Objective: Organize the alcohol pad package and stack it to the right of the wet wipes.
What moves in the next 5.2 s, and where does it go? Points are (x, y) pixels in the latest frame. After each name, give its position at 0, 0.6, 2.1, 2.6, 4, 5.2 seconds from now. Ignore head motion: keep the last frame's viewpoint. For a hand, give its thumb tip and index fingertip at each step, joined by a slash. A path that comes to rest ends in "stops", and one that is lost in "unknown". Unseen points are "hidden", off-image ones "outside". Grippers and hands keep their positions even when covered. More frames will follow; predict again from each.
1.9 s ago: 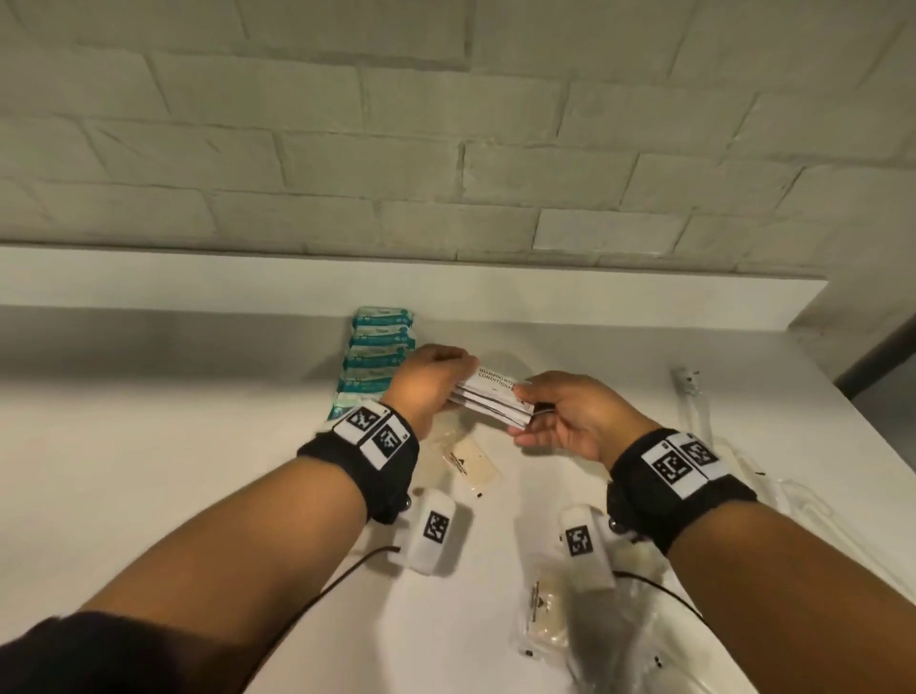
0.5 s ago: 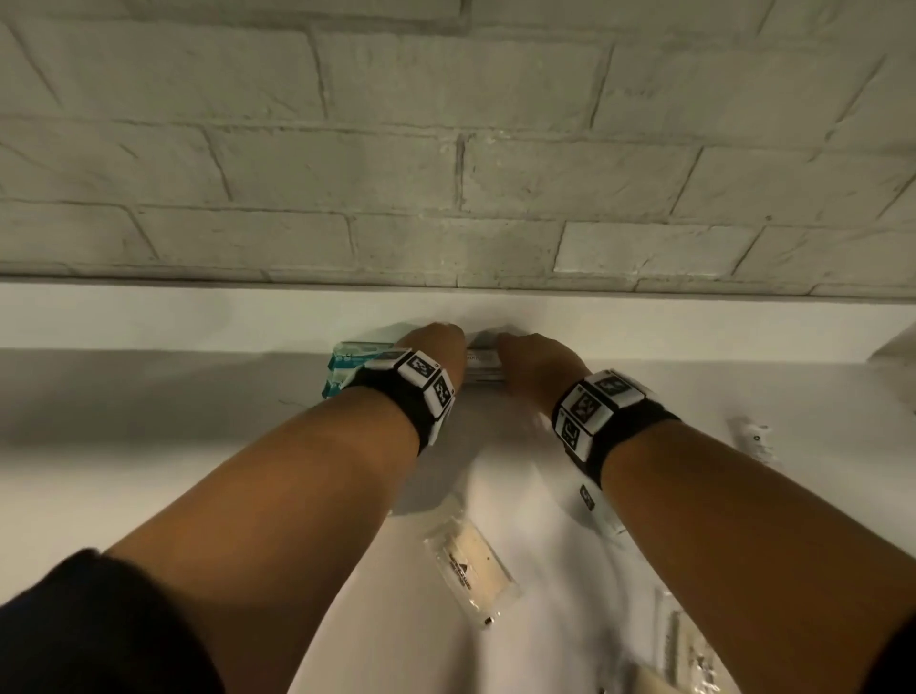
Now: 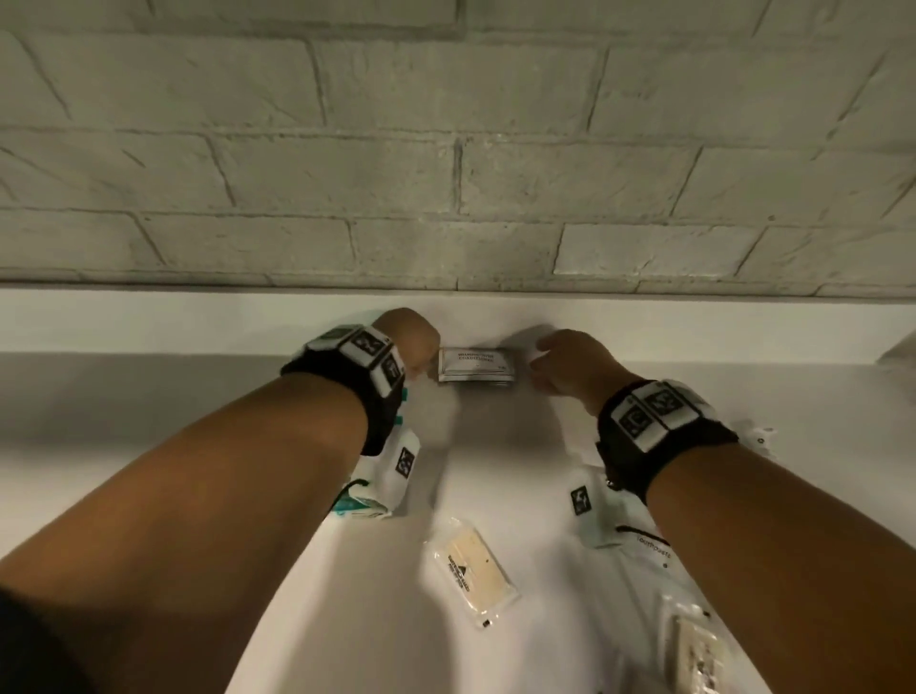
left hand: (429, 345)/(422, 352) (450, 335)/(441, 340) outside outside (731, 689)/(659, 620) outside
right hand: (534, 365)/(532, 354) (530, 362)/(520, 366) outside outside/(772, 594) outside outside

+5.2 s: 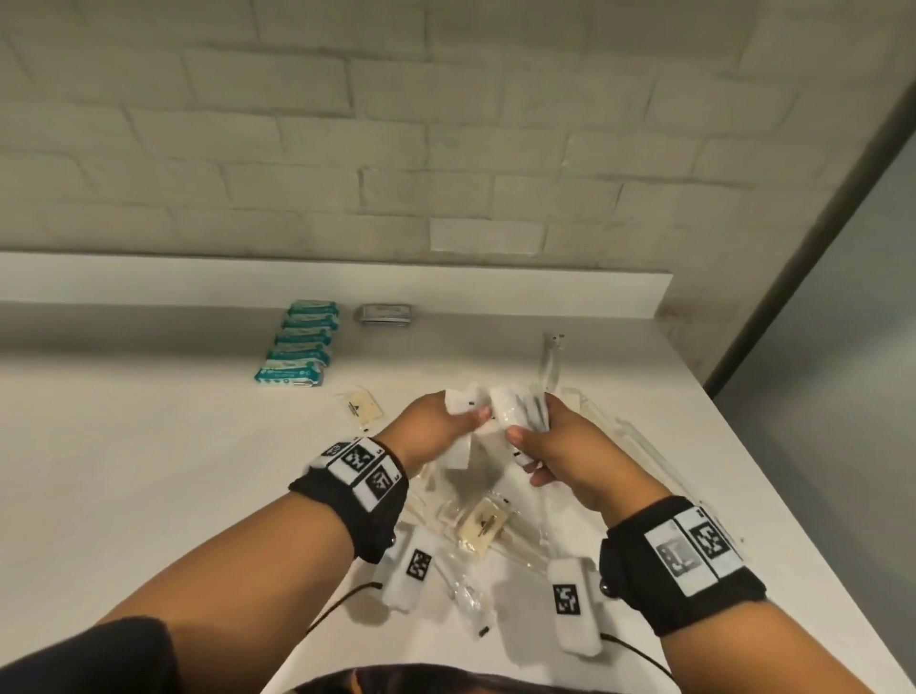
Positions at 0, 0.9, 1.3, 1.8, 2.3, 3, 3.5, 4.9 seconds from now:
bunch of small white sachets: (497, 412) (336, 395) (349, 390) (335, 385) (343, 384) (344, 388) (404, 361) (327, 388)
left hand: (495, 404)/(491, 409) (343, 383)/(364, 379) (354, 389)/(374, 376) (337, 362)/(356, 363) (351, 382)/(368, 376) (354, 373)/(362, 395) (361, 418)/(355, 398) (352, 358)/(371, 367)
right hand: (506, 428)/(509, 409) (392, 379)/(402, 382) (366, 399)/(383, 360) (388, 402)/(370, 392) (368, 399)/(368, 363) (344, 384)/(340, 347) (388, 361)/(385, 347) (316, 389)/(356, 323)

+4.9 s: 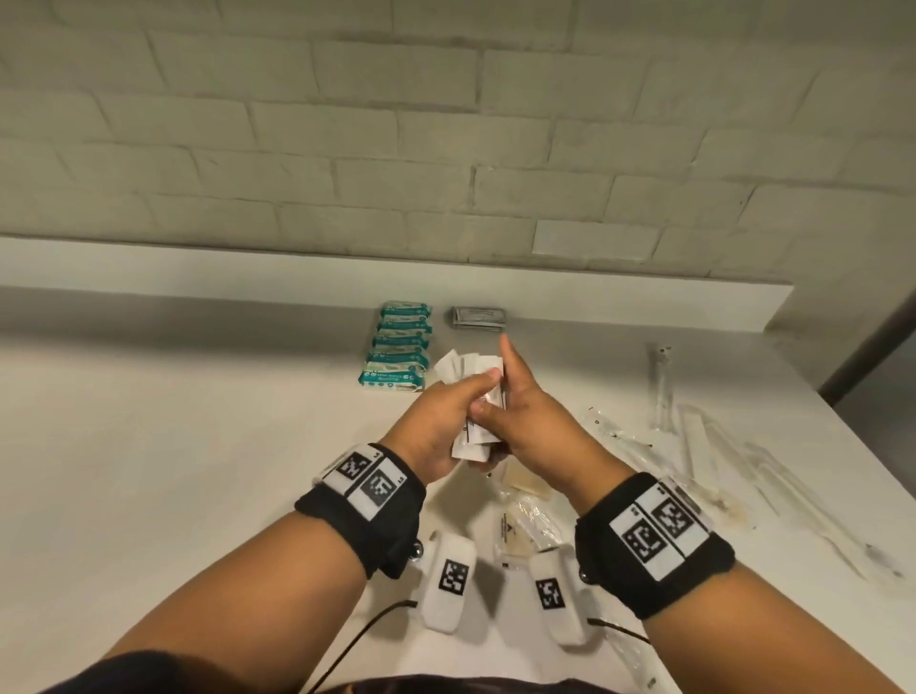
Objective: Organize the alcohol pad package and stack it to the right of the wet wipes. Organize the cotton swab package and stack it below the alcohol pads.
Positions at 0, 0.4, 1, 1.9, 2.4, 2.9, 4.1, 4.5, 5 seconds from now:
bunch of small white sachets: (472, 401) (481, 427) (479, 422) (497, 371) (503, 375) (486, 344) stops
left hand: (505, 370)/(514, 380) (512, 397)/(528, 398) (498, 370)/(521, 384) (491, 334)/(473, 323) (494, 385)/(484, 374) (469, 344)/(471, 342) (458, 322)/(453, 309) (492, 326)/(490, 315) (477, 455)/(461, 422)
right hand: (466, 402)/(499, 332) (464, 478)/(463, 324) (465, 480)/(461, 333) (506, 369)/(504, 373) (508, 393)/(510, 370) (494, 353)/(498, 349) (512, 314)/(510, 321) (531, 342)/(537, 344) (525, 490)/(534, 470)

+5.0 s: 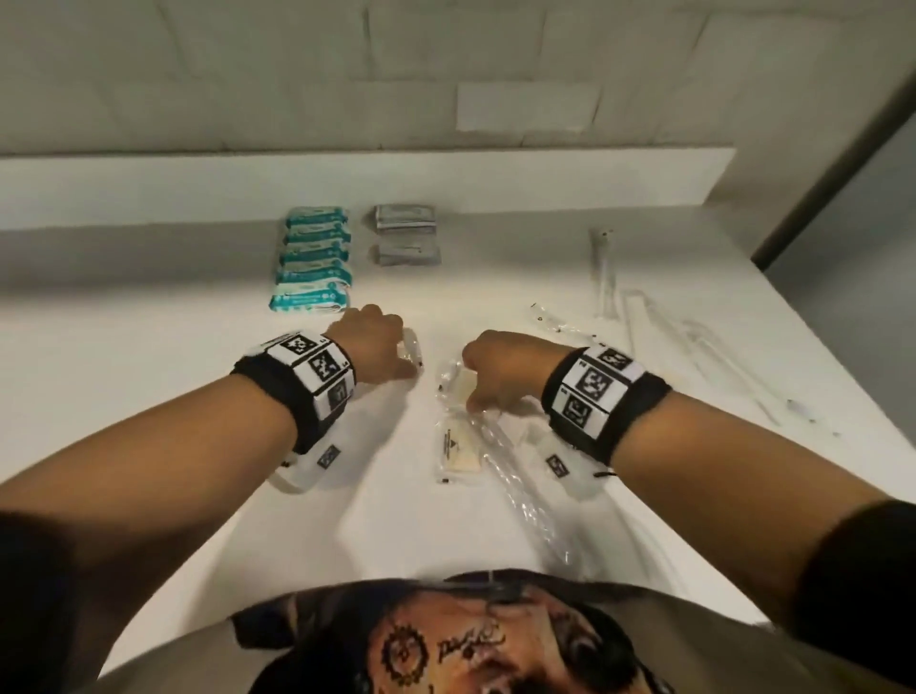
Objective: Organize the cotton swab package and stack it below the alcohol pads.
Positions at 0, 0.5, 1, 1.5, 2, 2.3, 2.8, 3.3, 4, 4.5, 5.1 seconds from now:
bunch of beige cotton swab packets: (409, 351) (474, 451) (458, 436) (458, 403) (494, 350) (459, 323) (342, 327) (362, 322) (311, 336) (327, 350) (347, 351)
long clear cotton bud packet: (565, 325) (565, 325) (593, 347) (598, 352) (598, 352) hidden hidden hidden hidden hidden hidden
left hand: (417, 371)/(396, 337) (478, 474)/(490, 464) (469, 475)/(456, 421) (493, 433)/(482, 425) (502, 299)/(534, 304) (505, 328)/(508, 293) (358, 327)/(371, 301) (380, 329)/(376, 292) (317, 326)/(324, 304) (342, 318)/(360, 319) (368, 356)/(352, 307)
right hand: (470, 401)/(478, 378) (590, 470)/(585, 460) (675, 378)/(680, 335) (654, 419)/(652, 358) (644, 292)/(635, 280) (484, 289)/(480, 285) (389, 326)/(408, 335) (391, 304)/(384, 293) (390, 365)/(392, 375) (378, 330)/(374, 332) (383, 334)/(387, 334)

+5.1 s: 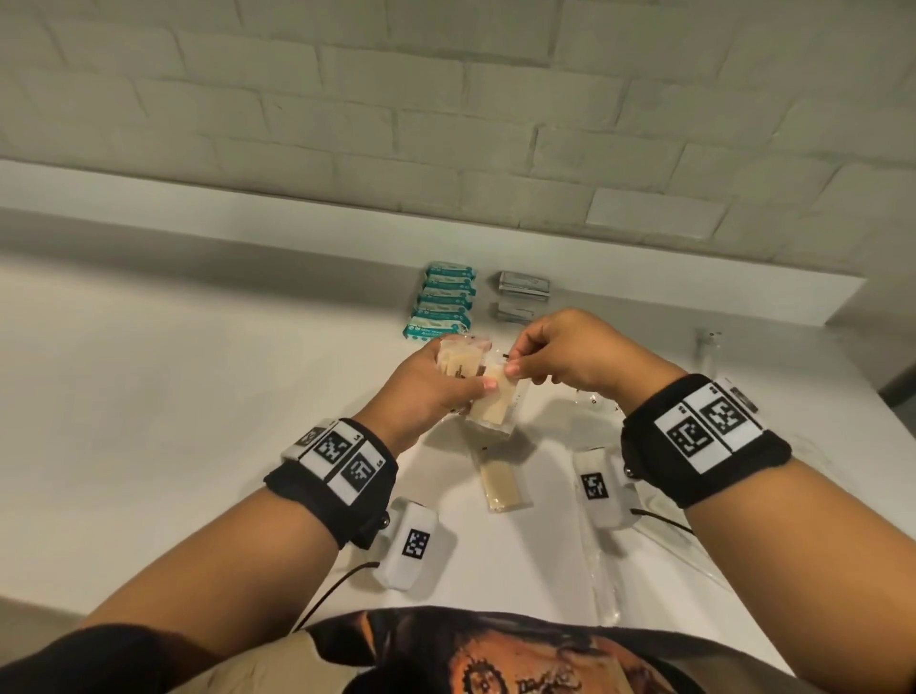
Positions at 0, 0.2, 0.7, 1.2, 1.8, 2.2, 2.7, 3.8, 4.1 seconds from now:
bunch of beige cotton swab packets: (472, 378) (435, 372) (432, 374) (453, 382) (446, 384) (509, 476) stops
left hand: (493, 384)/(487, 343) (458, 363)/(461, 344) (445, 367)/(450, 353) (464, 370)/(469, 356) (475, 387)/(473, 368) (441, 390)/(451, 366) (459, 365)/(461, 341) (466, 383)/(469, 371) (404, 331)/(462, 365)
right hand: (508, 369)/(513, 369) (531, 364)/(535, 372) (480, 380)/(479, 383) (484, 379)/(479, 369) (500, 381)/(504, 377) (499, 435)/(504, 432) (475, 382)/(491, 388) (514, 359)/(518, 364) (499, 430)/(502, 428)

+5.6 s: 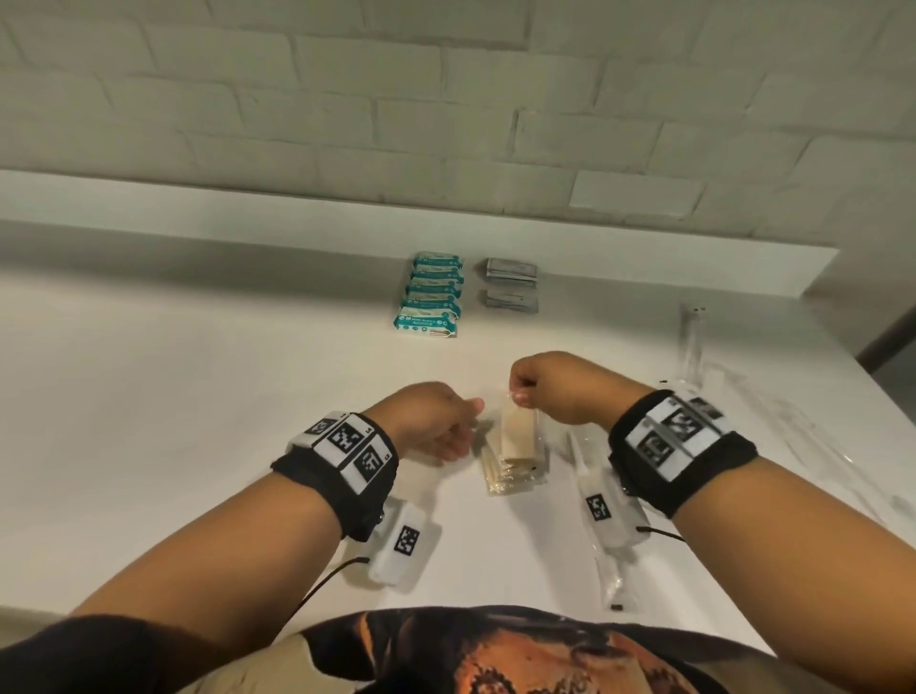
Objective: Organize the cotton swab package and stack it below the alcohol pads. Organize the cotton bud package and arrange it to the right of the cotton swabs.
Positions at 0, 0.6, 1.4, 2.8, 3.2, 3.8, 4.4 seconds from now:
bunch of beige cotton swab packets: (515, 451) (512, 442) (493, 410) (514, 326) stops
long clear cotton bud packet: (608, 537) (608, 537) (608, 537) (608, 537) (608, 537) (608, 537) (572, 480)
long clear cotton bud packet: hidden (637, 389) (637, 389) (637, 389) (637, 389) (637, 389) (608, 416)
left hand: (485, 406)/(476, 431) (497, 433)/(489, 442) (491, 437)/(491, 374) (513, 336)/(512, 351) (503, 325)/(502, 331) (534, 366)/(542, 354) (592, 467)/(618, 465)
right hand: (516, 393)/(518, 401) (502, 443)/(510, 443) (496, 441)/(503, 410) (522, 323)/(515, 338) (513, 331)/(527, 324) (629, 327)/(620, 323) (632, 423)/(619, 406)

